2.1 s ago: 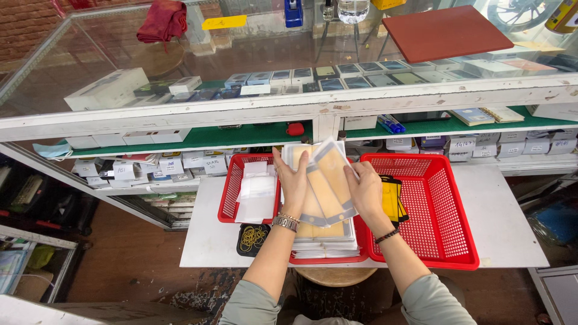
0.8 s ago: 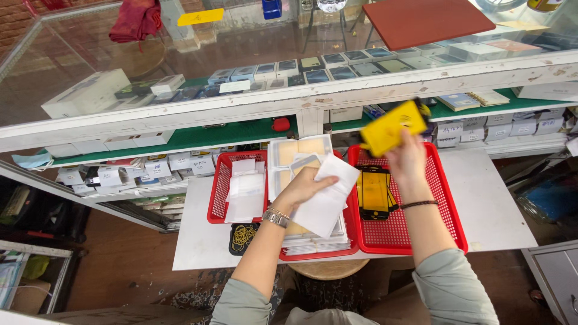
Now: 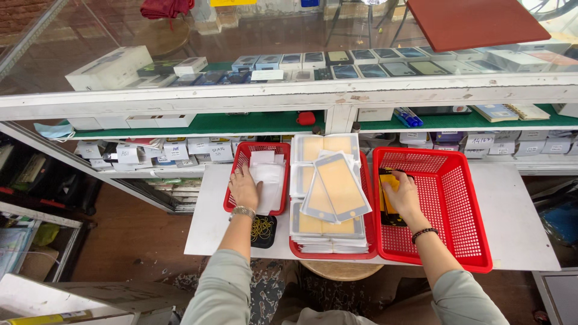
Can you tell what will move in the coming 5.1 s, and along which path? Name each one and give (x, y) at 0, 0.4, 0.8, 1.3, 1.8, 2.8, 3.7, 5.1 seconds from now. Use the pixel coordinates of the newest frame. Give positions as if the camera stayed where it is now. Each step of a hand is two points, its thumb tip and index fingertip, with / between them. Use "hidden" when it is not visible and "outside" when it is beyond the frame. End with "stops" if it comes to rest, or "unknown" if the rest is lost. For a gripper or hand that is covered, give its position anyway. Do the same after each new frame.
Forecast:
yellow and black screen protector: (341, 187) (341, 186) (345, 164) (339, 160) (370, 142) (394, 200) stops
white translucent sleeve: (341, 187) (341, 186) (345, 164) (342, 168) (353, 197) (267, 173) (263, 183) hidden
yellow and black screen protector: (318, 195) (318, 195) (318, 195) (318, 195) (321, 192) (328, 186) (335, 165) (409, 197)
white translucent sleeve: (318, 195) (318, 195) (318, 195) (318, 195) (321, 192) (328, 186) (335, 171) (261, 184)
yellow and black screen protector: hidden hidden hidden hidden hidden hidden (322, 201) (326, 186)
white translucent sleeve: hidden hidden hidden hidden hidden hidden (322, 201) (326, 186)
left hand: (261, 176)/(244, 157) (281, 189)/(281, 179) (315, 147)/(309, 139) (337, 153)/(341, 152) (358, 181)/(359, 172) (274, 166)/(244, 141) (339, 157)/(342, 159) (263, 186)/(240, 158)
right hand: (382, 180)/(394, 167) (341, 186)/(364, 165) (347, 168)/(345, 164) (349, 169)/(349, 162) (378, 139)/(372, 134) (331, 185)/(355, 170) (352, 163)/(353, 158) (333, 186)/(359, 167)

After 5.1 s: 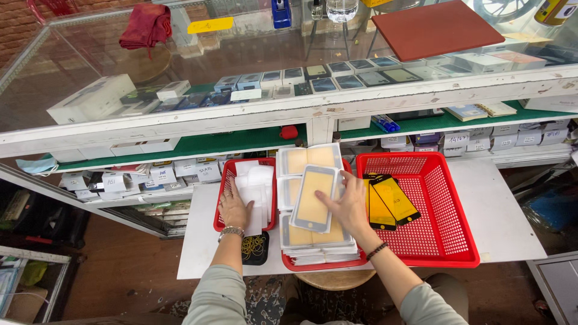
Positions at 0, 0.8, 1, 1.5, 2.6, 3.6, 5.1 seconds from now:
yellow and black screen protector: (315, 197) (326, 188) (324, 179) (312, 159) (388, 148) (379, 202) (379, 202)
white translucent sleeve: (315, 197) (326, 188) (323, 179) (315, 164) (332, 199) (251, 204) (248, 209)
yellow and black screen protector: hidden hidden (310, 210) (310, 210) hidden (318, 196) (340, 187)
white translucent sleeve: hidden hidden (310, 210) (310, 210) hidden (318, 195) (338, 190)
left hand: (254, 202)/(229, 176) (313, 166)/(302, 157) (314, 158)/(315, 154) (306, 146)/(311, 144) (329, 175)/(329, 176) (250, 200)/(221, 183) (344, 173)/(345, 174)
right hand: (322, 195)/(346, 174) (330, 176)/(342, 177) (332, 160)/(331, 163) (329, 181)/(325, 177) (393, 145)/(398, 137) (321, 191)/(344, 162) (347, 146)/(342, 150)

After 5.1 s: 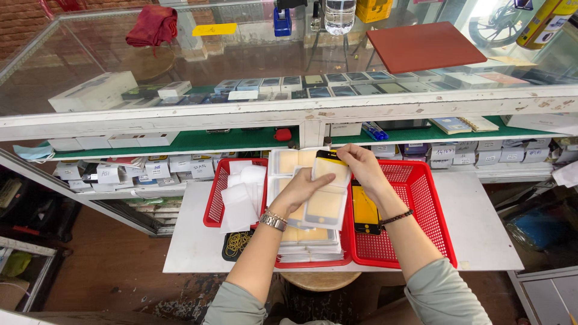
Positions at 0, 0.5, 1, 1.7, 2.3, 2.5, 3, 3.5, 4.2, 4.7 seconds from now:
yellow and black screen protector: (327, 187) (337, 152) (367, 193) (370, 203) (370, 203) (370, 203) (370, 203) (370, 203) hidden hidden
white translucent sleeve: (327, 192) (332, 205) (272, 191) (238, 195) (242, 198) (242, 198) (242, 198) (242, 198) hidden hidden
yellow and black screen protector: hidden (303, 194) (303, 194) (303, 194) (327, 173) (316, 170) (333, 185) (397, 148) (379, 203) (379, 203)
white translucent sleeve: hidden (303, 194) (303, 194) (303, 194) (327, 174) (317, 170) (332, 190) (315, 202) (247, 199) (244, 198)
yellow and black screen protector: hidden hidden hidden hidden (301, 203) (301, 203) (301, 203) (301, 203) (301, 203) (335, 174)
white translucent sleeve: hidden hidden hidden hidden (301, 203) (301, 203) (301, 203) (301, 203) (301, 203) (335, 175)
left hand: (333, 177)/(335, 178) (337, 186)/(339, 186) (267, 175)/(269, 170) (234, 178)/(227, 167) (288, 160)/(276, 148) (309, 146)/(315, 145) (330, 173)/(333, 175) (313, 178)/(312, 183) (245, 192)/(222, 170) (303, 166)/(282, 148)
right hand: (339, 151)/(334, 155) (348, 145)/(340, 144) (370, 190)/(375, 183) (332, 188)/(354, 170) (334, 172)/(337, 170) (325, 180)/(323, 174) (349, 155)/(343, 155) (401, 152)/(398, 146) (333, 187)/(355, 169) (343, 172)/(345, 172)

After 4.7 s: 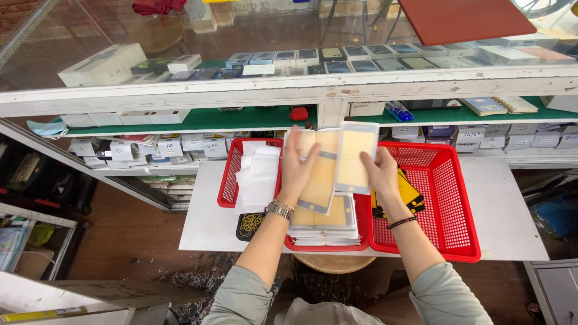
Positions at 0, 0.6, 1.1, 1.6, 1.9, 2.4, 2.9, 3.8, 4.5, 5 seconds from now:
yellow and black screen protector: (356, 158) (340, 156) (387, 120) (388, 190) (392, 190) (392, 190) (392, 190) (392, 190) hidden hidden
white translucent sleeve: (356, 158) (338, 162) (343, 185) (249, 180) (254, 182) (254, 182) (254, 182) (254, 182) (254, 182) hidden
yellow and black screen protector: (318, 182) (318, 182) (318, 182) (318, 182) (318, 182) (336, 189) (346, 175) (378, 141) (384, 190) (390, 194)
white translucent sleeve: (318, 182) (318, 182) (318, 182) (318, 182) (318, 182) (336, 190) (348, 176) (362, 193) (314, 171) (259, 180)
left hand: (318, 147)/(297, 128) (340, 152)/(342, 154) (350, 166)/(349, 167) (245, 171)/(237, 158) (286, 156)/(279, 143) (337, 167)/(322, 152) (340, 154)/(343, 152) (363, 172)/(365, 171) (309, 158)/(308, 147) (261, 172)/(239, 159)
right hand: (361, 154)/(362, 154) (356, 151)/(354, 147) (385, 128)/(385, 115) (386, 188)/(404, 166) (345, 165)/(361, 150) (333, 178)/(354, 149) (350, 155)/(356, 146) (386, 129)/(381, 124) (381, 168)/(393, 155) (375, 170)/(377, 164)

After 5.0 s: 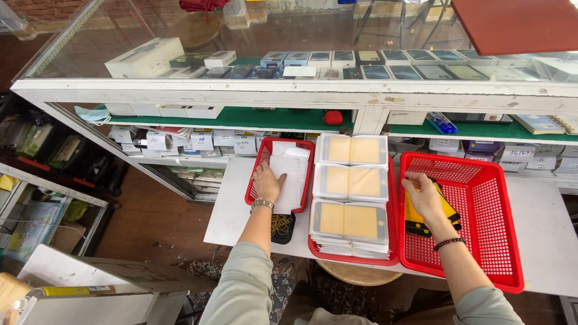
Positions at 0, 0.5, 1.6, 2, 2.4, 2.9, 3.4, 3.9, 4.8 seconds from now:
white translucent sleeve: (285, 181) (291, 168) (287, 172) stops
stack of yellow and black screen protectors: (428, 208) (428, 208) (413, 195) (409, 196) (412, 197) (428, 187) (365, 142) (354, 160) (354, 154)
left hand: (286, 172)/(265, 157) (290, 175)/(264, 154) (423, 205)/(401, 179) (415, 203)/(399, 181) (413, 203)/(399, 183) (419, 179)/(392, 167) (351, 133)/(339, 116) (343, 156)/(335, 124) (354, 153)/(342, 137)
right hand: (404, 181)/(407, 174) (403, 185)/(403, 179) (428, 194)/(415, 202) (408, 202)/(429, 202) (399, 201)/(414, 201) (422, 188)/(417, 182) (357, 149)/(364, 128) (357, 163)/(373, 133) (350, 169)/(361, 149)

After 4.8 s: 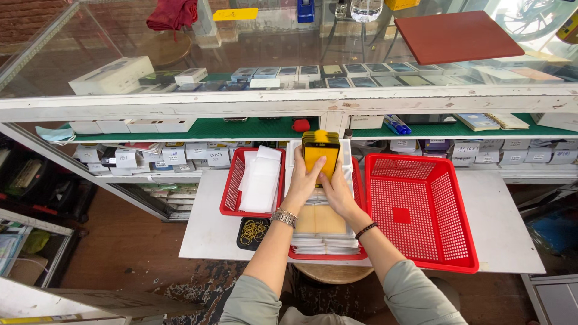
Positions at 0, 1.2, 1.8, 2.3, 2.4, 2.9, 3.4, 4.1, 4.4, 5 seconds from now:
stack of yellow and black screen protectors: (321, 156) (323, 177) (321, 184) (322, 185) (322, 185) (318, 186) (288, 178) (301, 170) (296, 165) (299, 166)
left hand: (324, 158)/(312, 144) (318, 153)/(328, 166) (325, 168)/(326, 166) (324, 168)/(326, 168) (325, 168)/(326, 168) (319, 167)/(324, 169) (281, 156)/(291, 155) (321, 178)/(294, 156) (316, 174)/(292, 155) (313, 167)/(296, 151)
right hand: (321, 173)/(330, 154) (334, 176)/(319, 182) (322, 189)/(320, 189) (325, 189)/(321, 190) (325, 189)/(321, 190) (324, 189)/(323, 190) (319, 178)/(344, 159) (327, 183)/(335, 163) (324, 187)/(340, 158) (324, 193)/(342, 152)

